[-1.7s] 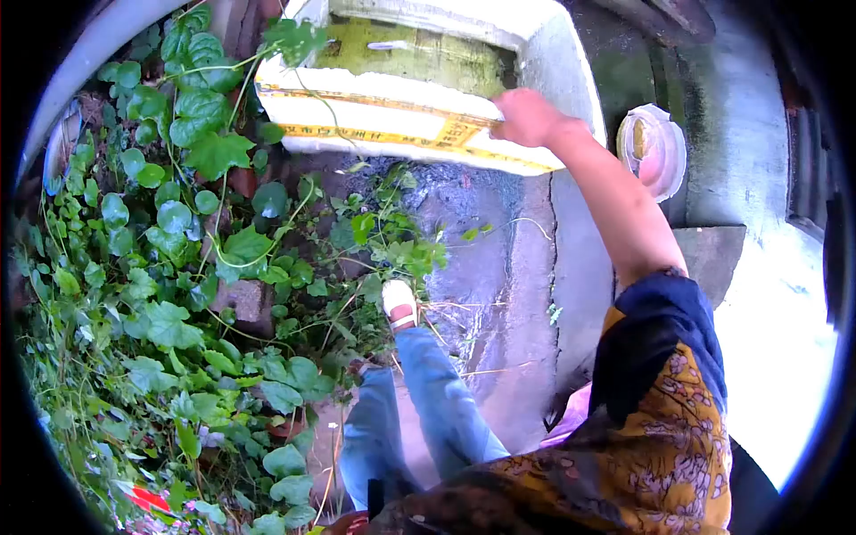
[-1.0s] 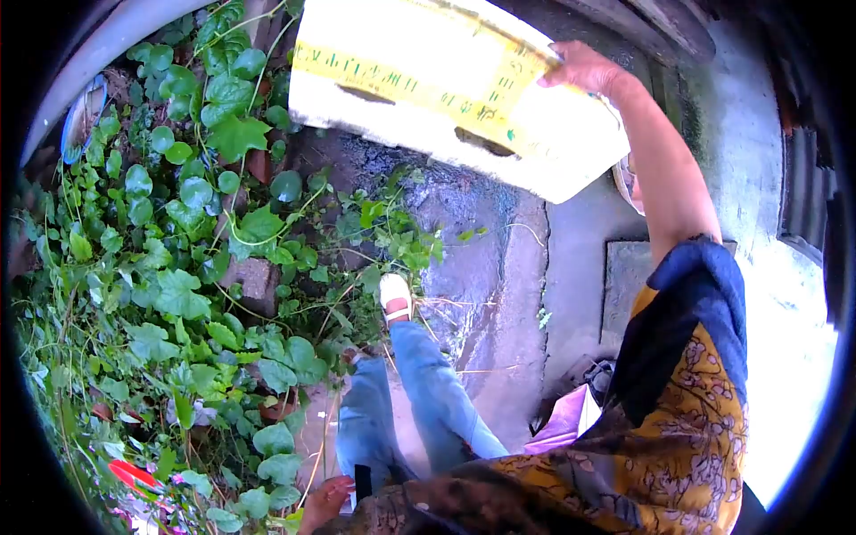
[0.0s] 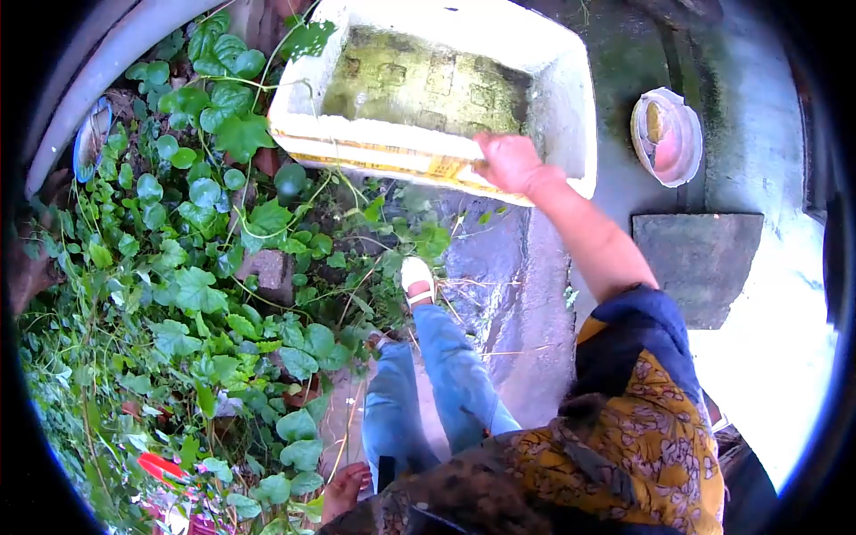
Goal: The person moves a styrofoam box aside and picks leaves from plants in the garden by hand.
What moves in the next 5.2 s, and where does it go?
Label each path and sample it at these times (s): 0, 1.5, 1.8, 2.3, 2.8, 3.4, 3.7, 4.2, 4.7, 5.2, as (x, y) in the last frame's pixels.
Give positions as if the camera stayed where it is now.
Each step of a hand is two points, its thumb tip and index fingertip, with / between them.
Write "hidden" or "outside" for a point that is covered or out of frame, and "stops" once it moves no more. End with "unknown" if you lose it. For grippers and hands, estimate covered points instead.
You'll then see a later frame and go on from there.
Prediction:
white styrofoam box with yellow tape: (435, 100) (575, 179) (600, 238) (627, 267) (637, 244) (613, 224) (598, 219) (595, 220) (600, 217) (668, 252)
left hand: (357, 474)/(362, 466) (374, 475)/(377, 465) (372, 463)/(373, 451) (378, 461)/(379, 451) (376, 461)/(381, 451) (379, 451)/(380, 440) (368, 442)/(368, 435) (442, 393)/(442, 377) (532, 367)/(538, 339) (449, 410)/(448, 391)
right hand: (482, 168)/(483, 149) (657, 166)/(649, 175) (677, 238)/(669, 244) (701, 265)/(687, 275) (707, 259)/(686, 264) (693, 256)/(671, 245) (662, 264)/(643, 253) (664, 266)/(644, 257) (669, 256)/(645, 247) (698, 301)/(684, 292)

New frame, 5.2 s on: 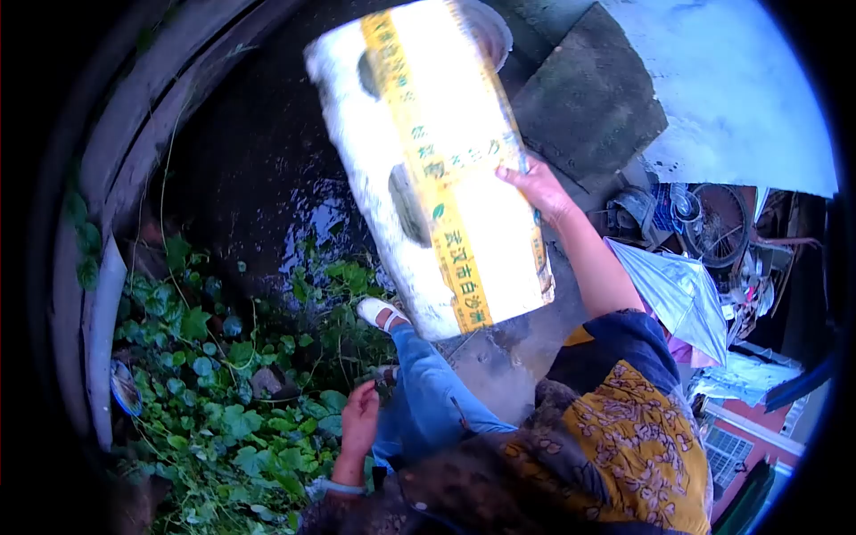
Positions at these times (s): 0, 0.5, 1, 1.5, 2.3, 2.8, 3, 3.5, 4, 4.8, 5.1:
white styrofoam box with yellow tape: (431, 167) (493, 216) (509, 136) (479, 26) (385, 91) (384, 116) (386, 116) (443, 139) (532, 174) (518, 179) (494, 193)
left hand: (376, 395)/(372, 383) (386, 394)/(382, 384) (387, 389)/(384, 381) (384, 388)/(381, 382) (374, 410)/(376, 405) (368, 403)/(369, 398) (367, 397)/(369, 392) (367, 393)/(369, 390) (372, 387)/(373, 386) (374, 416)/(373, 410) (361, 435)/(358, 424)
right hand: (499, 168)/(497, 169) (527, 242)/(537, 228) (549, 160)/(562, 151) (469, 36)/(489, 7) (453, 112)/(488, 105) (451, 134)/(461, 137) (456, 136)/(463, 135) (523, 185)/(528, 184) (582, 228)/(591, 229) (510, 242)/(515, 248) (458, 275)/(455, 271)

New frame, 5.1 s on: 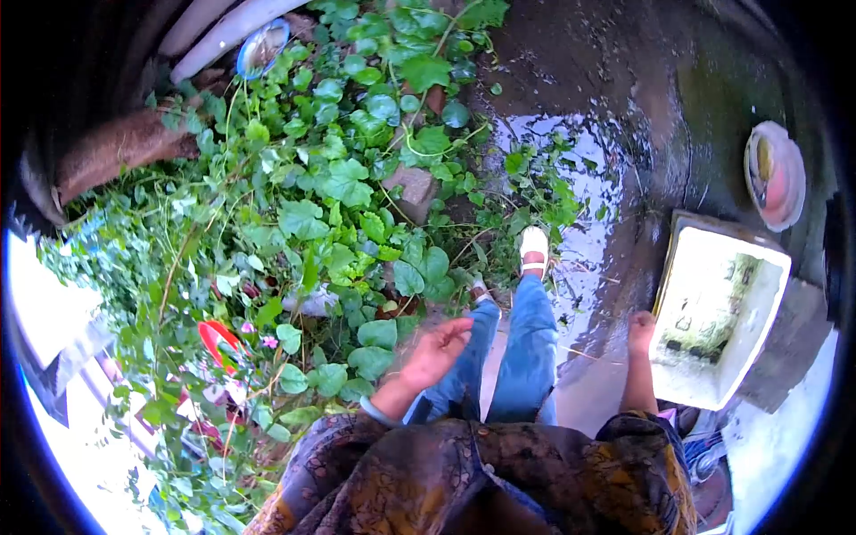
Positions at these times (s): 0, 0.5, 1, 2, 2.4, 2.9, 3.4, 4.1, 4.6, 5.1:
white styrofoam box with yellow tape: (716, 310) (471, 239) stops
bunch of green leaves: hidden hidden (404, 12) (404, 12) (404, 12) (404, 12) (404, 12) (396, 2) outside (406, 114)
left hand: (466, 338)/(472, 324) (170, 477)/(174, 506) (385, 283)/(414, 277) (446, 313)/(460, 308) (455, 314)/(468, 311) (463, 308)/(472, 306) (465, 305)/(475, 303) (465, 300)/(477, 299) (466, 300)/(478, 300) (456, 301)/(467, 299)
right hand: (634, 315)/(634, 310) (586, 202)/(579, 178) (393, 63)/(401, 54) (392, 54)/(398, 48) (414, 48)/(429, 45) (406, 47)/(415, 49) outside (398, 11)/(415, 1) outside (403, 97)/(413, 103)

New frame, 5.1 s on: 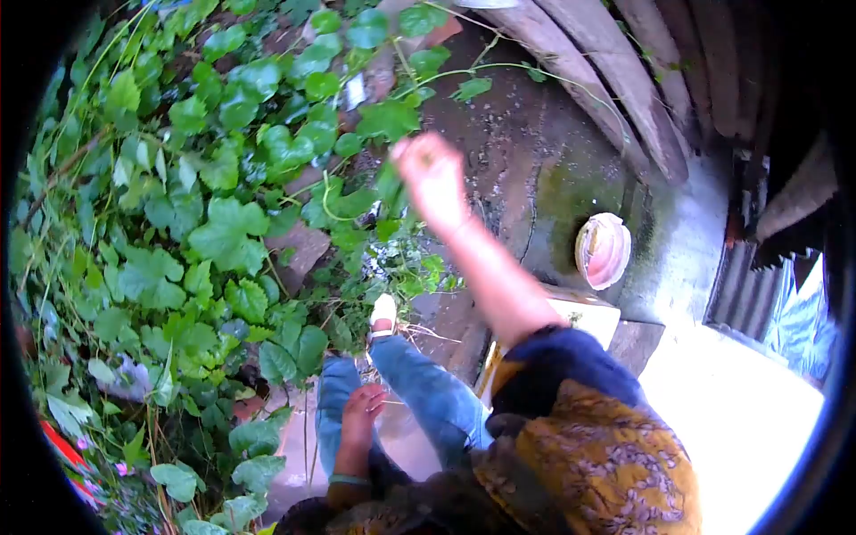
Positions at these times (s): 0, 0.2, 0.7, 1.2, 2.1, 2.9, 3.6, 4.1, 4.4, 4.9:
bunch of green leaves: (396, 174) (342, 336) (349, 345) (358, 355) (372, 425) (383, 390) (383, 389) (378, 384) (367, 391) (349, 441)
left hand: (363, 391)/(371, 387) (321, 378)/(342, 366) (338, 336)/(368, 316) (369, 337)/(368, 331) (360, 408)/(372, 394) (380, 376)/(386, 364) (383, 376)/(387, 363) (378, 372)/(380, 359) (360, 378)/(365, 365) (336, 427)/(349, 410)
right hand: (403, 150)/(409, 163) (339, 316)/(342, 315) (354, 346)/(348, 323) (354, 334)/(353, 316) (391, 91)/(386, 87) (430, 15)/(439, 6) (436, 23)/(446, 23) (432, 34)/(432, 33) (469, 119)/(482, 112) (476, 308)/(475, 306)

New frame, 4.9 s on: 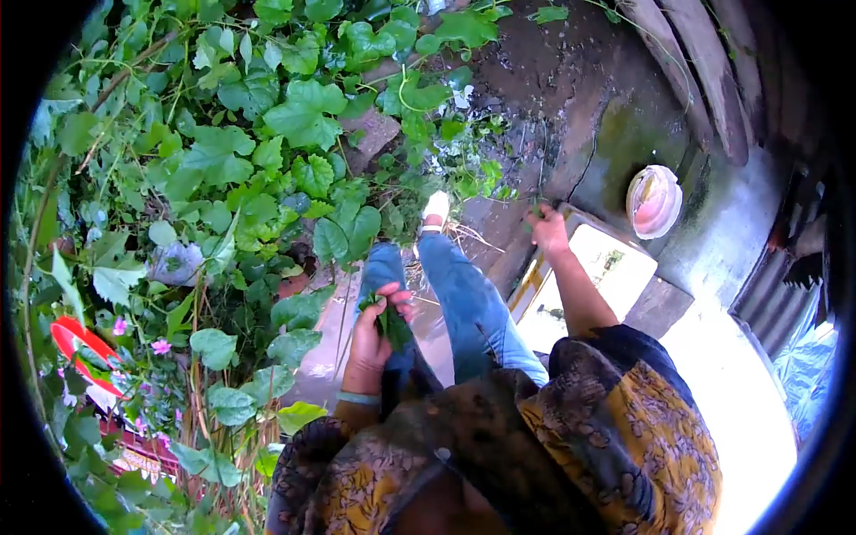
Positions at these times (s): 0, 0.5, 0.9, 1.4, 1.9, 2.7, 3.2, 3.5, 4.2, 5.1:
bunch of green leaves: (388, 320) (369, 350) (362, 347) (476, 186) (458, 134) (456, 165) (448, 174) (449, 180) (436, 185) (432, 191)
left hand: (381, 300)/(396, 286) (359, 325)/(381, 301) (346, 319)/(363, 292) (457, 153)/(470, 139) (468, 114)/(460, 104) (450, 130)/(451, 127) (442, 141)/(444, 139) (445, 143)/(446, 139) (433, 154)/(435, 152) (433, 171)/(435, 165)
right hand: (528, 212)/(527, 211) (532, 276)/(530, 277) (527, 250)/(526, 249) (476, 140)/(454, 125) (498, 61)/(492, 49) outside outside outside outside outside

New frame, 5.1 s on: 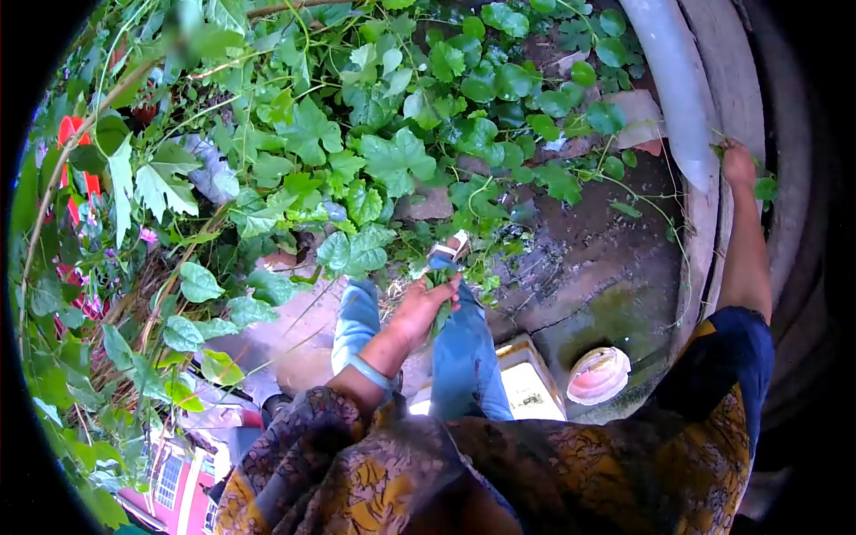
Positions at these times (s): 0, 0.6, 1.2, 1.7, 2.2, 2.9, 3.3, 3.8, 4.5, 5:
bunch of green leaves: (444, 297) (435, 273) (370, 301) (339, 305) (341, 327) (340, 283) (372, 248) (379, 257) (367, 254) (369, 255)
left hand: (455, 285)/(459, 279) (435, 266)/(450, 253) (369, 285)/(377, 277) (343, 315)/(348, 295) (348, 335)/(356, 312) (346, 294)/(354, 275) (363, 255)/(375, 232) (359, 258)/(369, 235) (347, 262)/(361, 239) (362, 266)/(378, 245)
right hand: (729, 147)/(726, 139) (459, 258)/(444, 222) (388, 295)/(383, 268) (383, 218)/(380, 199) (380, 224)/(382, 215) (417, 212)/(418, 203) (431, 230)/(432, 224) (465, 226)/(463, 213) (496, 234)/(485, 218) (478, 225)/(462, 222)

